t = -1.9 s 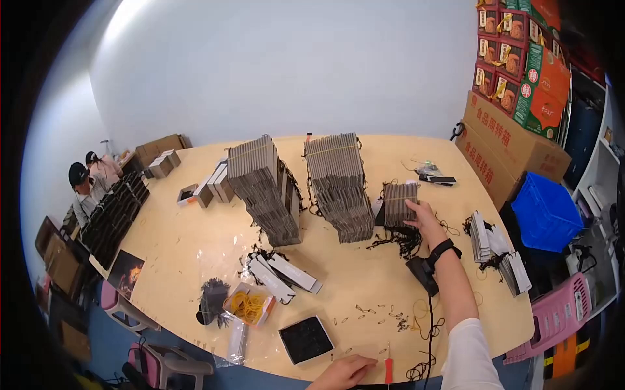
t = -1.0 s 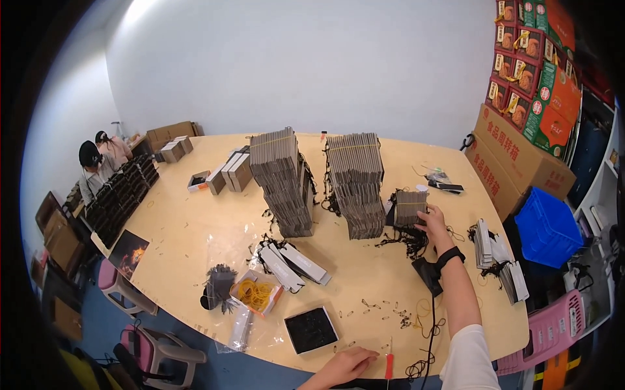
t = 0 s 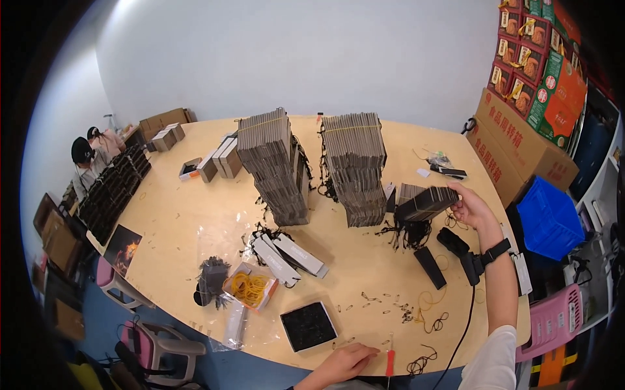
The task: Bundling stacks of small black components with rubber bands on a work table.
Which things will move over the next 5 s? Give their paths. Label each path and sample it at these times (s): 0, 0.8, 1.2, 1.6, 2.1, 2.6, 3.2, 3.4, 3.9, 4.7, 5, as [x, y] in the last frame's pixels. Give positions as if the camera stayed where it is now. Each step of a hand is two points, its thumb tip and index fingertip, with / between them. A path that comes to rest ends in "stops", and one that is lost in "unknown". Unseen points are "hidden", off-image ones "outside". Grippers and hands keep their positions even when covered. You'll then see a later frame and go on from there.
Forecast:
rubber-banded bundle of gray tags: [427, 203] [413, 192] [417, 190] [417, 190] [417, 189] [418, 198] [421, 198] [419, 196] [422, 198] stops
rubber-banded bundle of gray tags: [408, 195] hidden hidden hidden [411, 203] [416, 216] [411, 211] [408, 208] [422, 216] stops
right hand: [450, 182]/[448, 194] [417, 210]/[425, 184] [427, 214]/[426, 198] [408, 213]/[422, 190] [396, 209]/[421, 188] [432, 224]/[424, 196] [404, 218]/[420, 195] [409, 214]/[418, 196] [444, 209]/[438, 199] [418, 215]/[437, 186] [423, 219]/[441, 187]

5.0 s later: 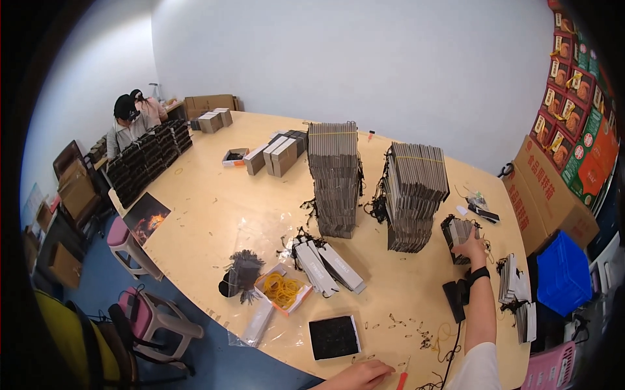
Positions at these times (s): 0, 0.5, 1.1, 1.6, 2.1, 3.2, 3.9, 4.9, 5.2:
left hand: [386, 378]/[391, 372] [386, 379]/[391, 373] [380, 378]/[388, 374] [375, 374]/[386, 370] [377, 375]/[387, 372] [379, 376]/[387, 373] [377, 376]/[387, 373] stops
right hand: [454, 254]/[476, 227] [455, 241]/[478, 220] [447, 251]/[469, 225] [458, 238]/[476, 227] [524, 328]/[536, 319] [522, 331]/[532, 321] [519, 332]/[529, 324] [520, 337]/[528, 323] [518, 340]/[529, 322]

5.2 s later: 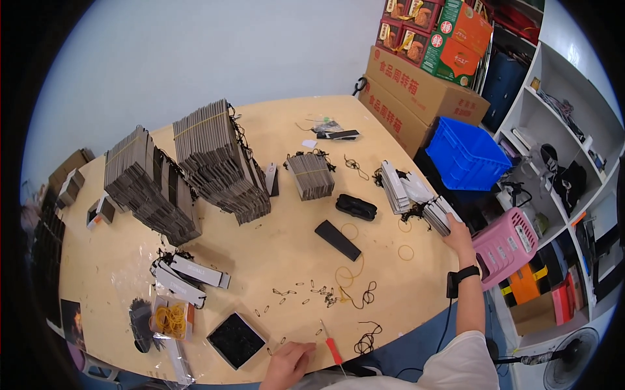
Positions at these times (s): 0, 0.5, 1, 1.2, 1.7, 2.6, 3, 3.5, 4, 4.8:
thick stack of gray tags with black strings: [438, 217] [439, 218] [437, 220] [438, 220] [446, 227] [288, 337] [297, 331] [303, 332] stops
left hand: [305, 355]/[312, 347] [310, 354]/[315, 346] [307, 355]/[314, 346] [308, 355]/[314, 346] [308, 354]/[314, 345] [286, 346]/[290, 309] [293, 343]/[306, 307] [298, 348]/[314, 309] stops
right hand: [447, 237]/[448, 217] [449, 237]/[449, 216] [440, 243]/[448, 220] [438, 243]/[448, 221] [442, 249]/[448, 228] [302, 361]/[294, 352] [322, 345]/[329, 342] [326, 344]/[331, 340] [326, 346]/[335, 344] [320, 348]/[333, 342]

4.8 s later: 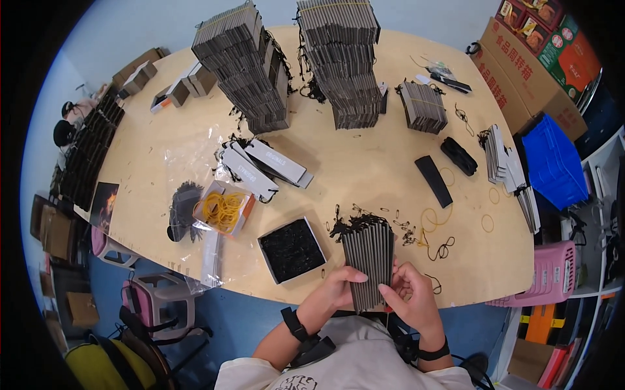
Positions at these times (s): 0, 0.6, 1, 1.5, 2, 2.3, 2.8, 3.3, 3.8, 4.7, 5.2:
thick stack of gray tags with black strings: [369, 263] [368, 264] [367, 262] [367, 262] [368, 262] [367, 262] [367, 261] [361, 260] [362, 258] [356, 255] [367, 256]
small stack of gray tags with black strings: [529, 209] [529, 209] [529, 209] [529, 209] [529, 209] [529, 209] [529, 209] [529, 209] [530, 207] [520, 213] [486, 250]
thin stack of gray tags with black strings: hidden hidden hidden hidden hidden hidden hidden hidden hidden [516, 216] [481, 252]
left hand: [360, 281]/[388, 241] [361, 279]/[387, 250] [359, 279]/[387, 248] [360, 279]/[387, 247] [360, 280]/[386, 242] [360, 278]/[387, 249] [362, 277]/[385, 248] [354, 280]/[380, 248] [354, 278]/[377, 236] [351, 272]/[370, 235] [361, 275]/[383, 246]
right hand: [379, 288]/[396, 286] [377, 289]/[393, 280] [373, 290]/[394, 281] [371, 291]/[393, 278] [368, 292]/[393, 277] [366, 292]/[392, 276] [366, 293]/[393, 276] [373, 291]/[395, 274] [530, 232]/[539, 229] [519, 235]/[529, 221] [489, 270]/[499, 249]

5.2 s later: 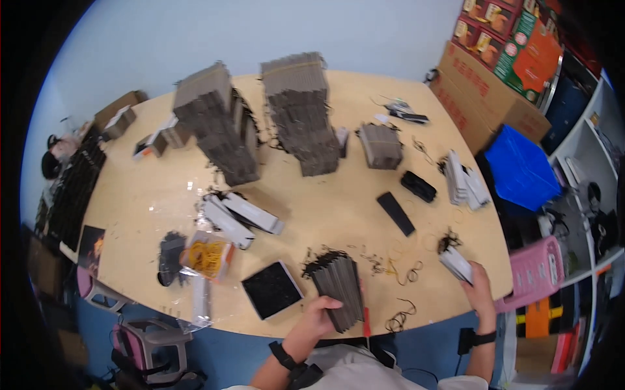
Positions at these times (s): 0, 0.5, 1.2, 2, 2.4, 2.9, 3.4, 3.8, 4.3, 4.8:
right hand: [463, 282]/[469, 262] [453, 277]/[461, 258] [454, 271]/[459, 261] [461, 266]/[461, 261] [457, 267]/[461, 261] [454, 269]/[460, 262] [457, 267]/[460, 261] [456, 268]/[461, 262] [460, 265]/[465, 260] [467, 264]/[472, 260]

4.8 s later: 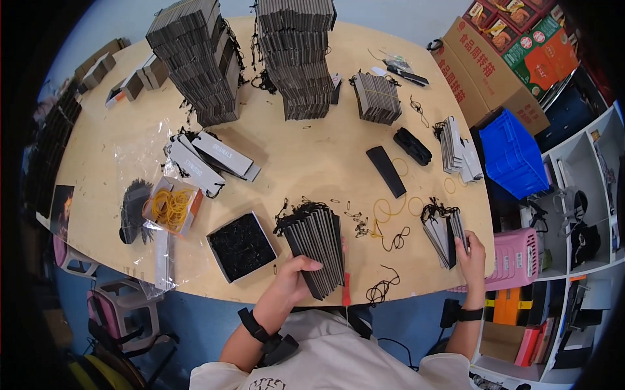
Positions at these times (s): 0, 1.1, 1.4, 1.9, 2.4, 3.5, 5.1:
small stack of gray tags with black strings: [456, 236] [454, 238] [449, 244] [354, 226] [339, 234] [339, 245] [339, 245]
right hand: [456, 239]/[461, 236] [441, 257]/[462, 232] [439, 262]/[459, 243] [354, 252]/[362, 219] [339, 257]/[353, 223] [439, 245]/[445, 234] [439, 245]/[444, 233]

